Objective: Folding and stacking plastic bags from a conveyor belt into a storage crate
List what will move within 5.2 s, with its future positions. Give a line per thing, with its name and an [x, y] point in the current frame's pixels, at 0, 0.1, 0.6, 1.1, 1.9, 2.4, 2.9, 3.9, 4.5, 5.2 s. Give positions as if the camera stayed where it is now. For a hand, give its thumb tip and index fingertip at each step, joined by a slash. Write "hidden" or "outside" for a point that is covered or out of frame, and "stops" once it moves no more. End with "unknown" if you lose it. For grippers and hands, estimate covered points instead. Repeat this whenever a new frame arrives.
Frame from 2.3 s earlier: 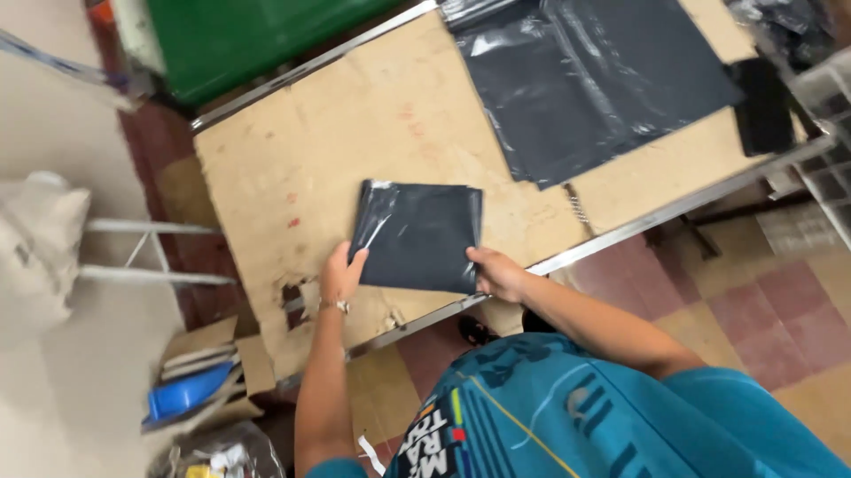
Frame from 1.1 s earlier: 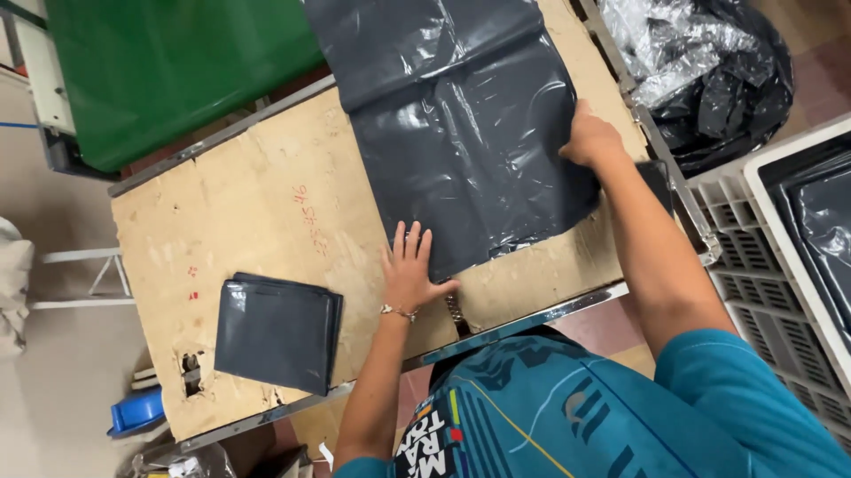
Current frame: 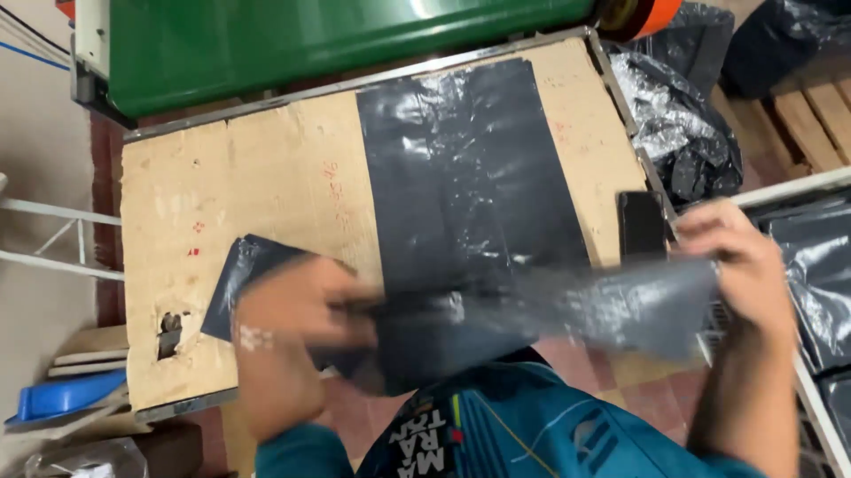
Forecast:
dark gray plastic bag bundle: [485, 272] [479, 231] [462, 187] [469, 170] [474, 233] [481, 231] [489, 231] [539, 235] [526, 230] [418, 259]
left hand: [365, 331]/[370, 308] [320, 198]/[341, 192] [377, 185]/[362, 198] [420, 172]/[400, 153] [350, 202]/[364, 205] [485, 241]/[473, 205] [437, 323]/[430, 305] [488, 209]/[475, 200] [502, 182]/[488, 181] [377, 227]/[358, 218]
right hand: [681, 263]/[674, 252] [638, 183]/[635, 173] [515, 118]/[528, 115] [505, 110]/[528, 98] [565, 238]/[561, 237] [445, 215]/[453, 183] [471, 308]/[472, 252] [577, 264]/[595, 252] [570, 251]/[576, 238] [470, 243]/[476, 237]

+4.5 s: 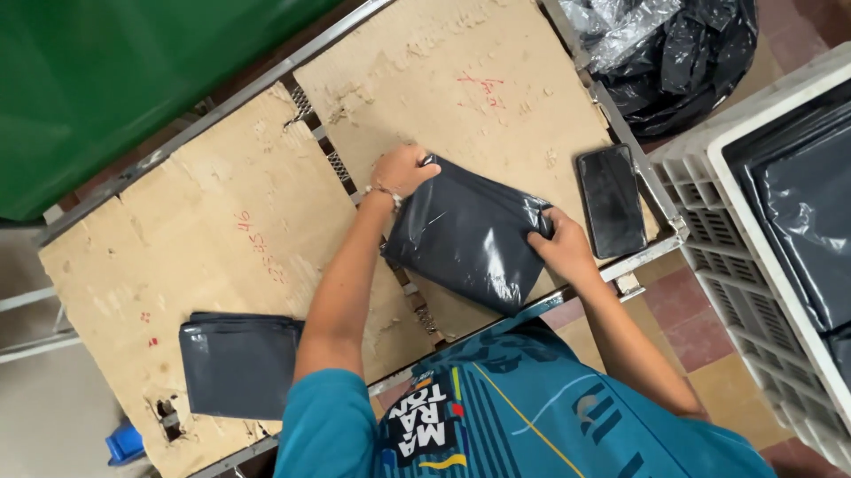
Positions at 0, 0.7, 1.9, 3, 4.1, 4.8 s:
dark gray plastic bag bundle: [241, 365] [241, 365] hidden [432, 396] hidden hidden
dark gray plastic bag bundle: [469, 235] [361, 320] [209, 384] [451, 417] outside hidden
left hand: [437, 168]/[423, 168] [289, 311]/[266, 304] [207, 378]/[156, 376] [360, 411]/[353, 392] outside [505, 392]/[498, 376]
right hand: [527, 238]/[533, 218] [404, 280]/[411, 267] [244, 394]/[224, 381] outside/[562, 390] outside [691, 343]/[713, 310]

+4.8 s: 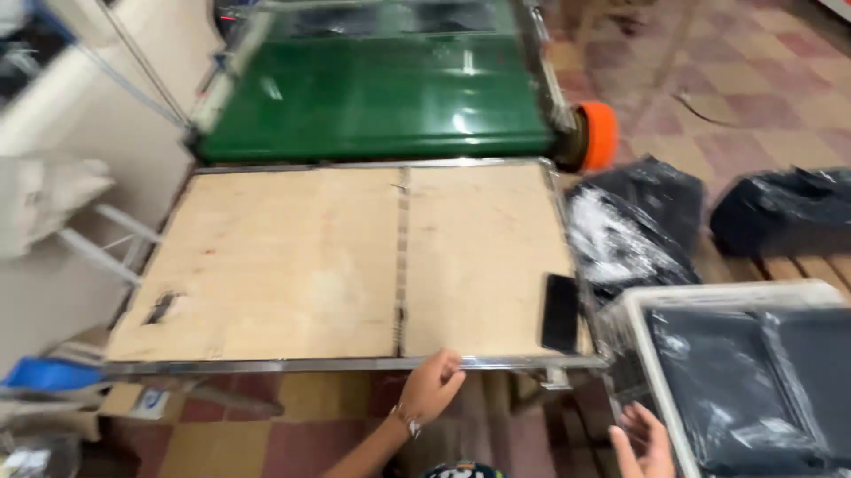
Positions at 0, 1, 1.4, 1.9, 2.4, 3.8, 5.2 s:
dark gray plastic bag bundle: hidden hidden hidden hidden [307, 14] [150, 203] [216, 207]
left hand: [463, 376]/[462, 368] [263, 346]/[267, 351] [288, 263]/[291, 267] [308, 205]/[308, 213] [303, 160]/[310, 170] [158, 336]/[154, 319] [181, 313]/[180, 319]
right hand: [615, 431]/[635, 408] [386, 318]/[400, 312] [396, 263]/[409, 269] [427, 206]/[428, 205] [437, 169]/[435, 170] [301, 290]/[327, 255] [317, 272]/[334, 255]

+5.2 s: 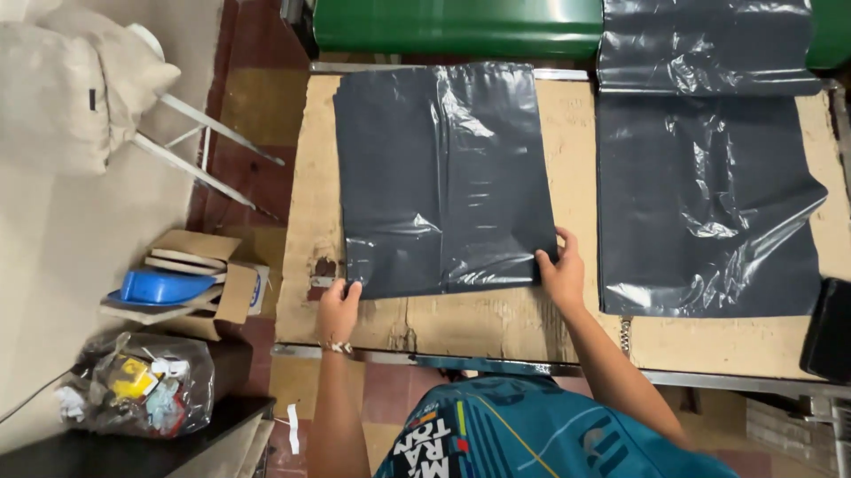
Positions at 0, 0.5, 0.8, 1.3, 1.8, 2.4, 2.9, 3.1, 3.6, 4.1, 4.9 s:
dark gray plastic bag bundle: [445, 182] [443, 178] [439, 175] [443, 172] [446, 167] [433, 213] [443, 241] [441, 241] [454, 291] [462, 274] [423, 277]
dark gray plastic bag bundle: [705, 133] [705, 133] [705, 133] [705, 133] [705, 133] [705, 133] [705, 133] [705, 133] [705, 133] [705, 133] [744, 127]
left hand: [357, 284]/[352, 286] [357, 284]/[353, 292] [359, 282]/[352, 289] [361, 281]/[355, 291] [468, 214]/[455, 187] [329, 165]/[371, 169] [369, 237]/[348, 214] [391, 317]/[390, 293] [417, 260]/[431, 283] [406, 258]/[394, 254] [649, 299]/[665, 262]
right hand: [539, 252]/[557, 229] [505, 171]/[535, 154] [502, 155]/[517, 152] [512, 135]/[517, 136] [496, 113]/[525, 93] [527, 219]/[522, 213] [546, 288]/[529, 262] [458, 318]/[443, 265] [474, 352]/[463, 346] [534, 306]/[525, 309] [849, 194]/outside

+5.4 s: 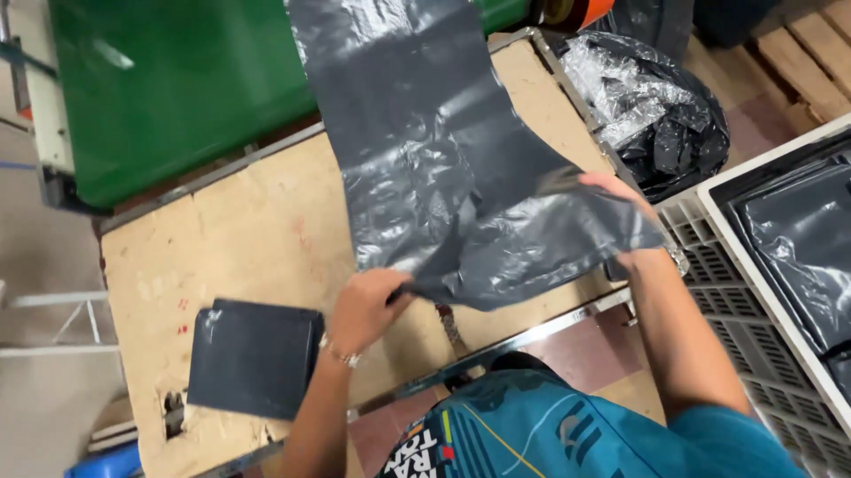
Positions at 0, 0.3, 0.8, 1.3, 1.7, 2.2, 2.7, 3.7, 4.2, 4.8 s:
dark gray plastic bag bundle: [439, 159] [475, 303] [437, 204] [435, 216] [437, 214] [455, 265] [450, 251] [502, 265] [544, 245] [320, 316]
left hand: [415, 297]/[412, 285] outside [284, 242]/[319, 235] [352, 253]/[338, 254] [423, 200]/[425, 203] [319, 233]/[343, 233] [389, 332]/[368, 308] [440, 257]/[427, 266] [459, 247]/[445, 245] [162, 395]/[154, 404]
right hand: [600, 205]/[580, 183] [657, 378]/[651, 359] [479, 118]/[488, 117] [454, 125]/[482, 101] [446, 103]/[448, 91] [526, 257]/[527, 250] [534, 295]/[516, 270] [532, 296]/[533, 309] [536, 295]/[540, 302] [276, 387]/[276, 364]

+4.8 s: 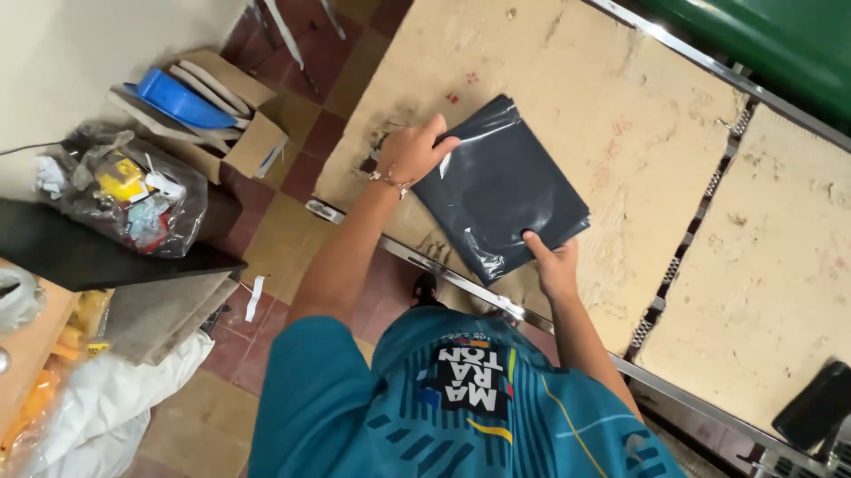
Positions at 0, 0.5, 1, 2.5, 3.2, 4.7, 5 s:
dark gray plastic bag bundle: [500, 189] [496, 177] [504, 188] outside outside hidden hidden
left hand: [460, 140]/[438, 136] [479, 164]/[458, 116] [490, 143]/[469, 108] outside outside unknown
right hand: [527, 230]/[541, 214] [492, 239]/[520, 208] [458, 259]/[465, 216] outside outside outside unknown

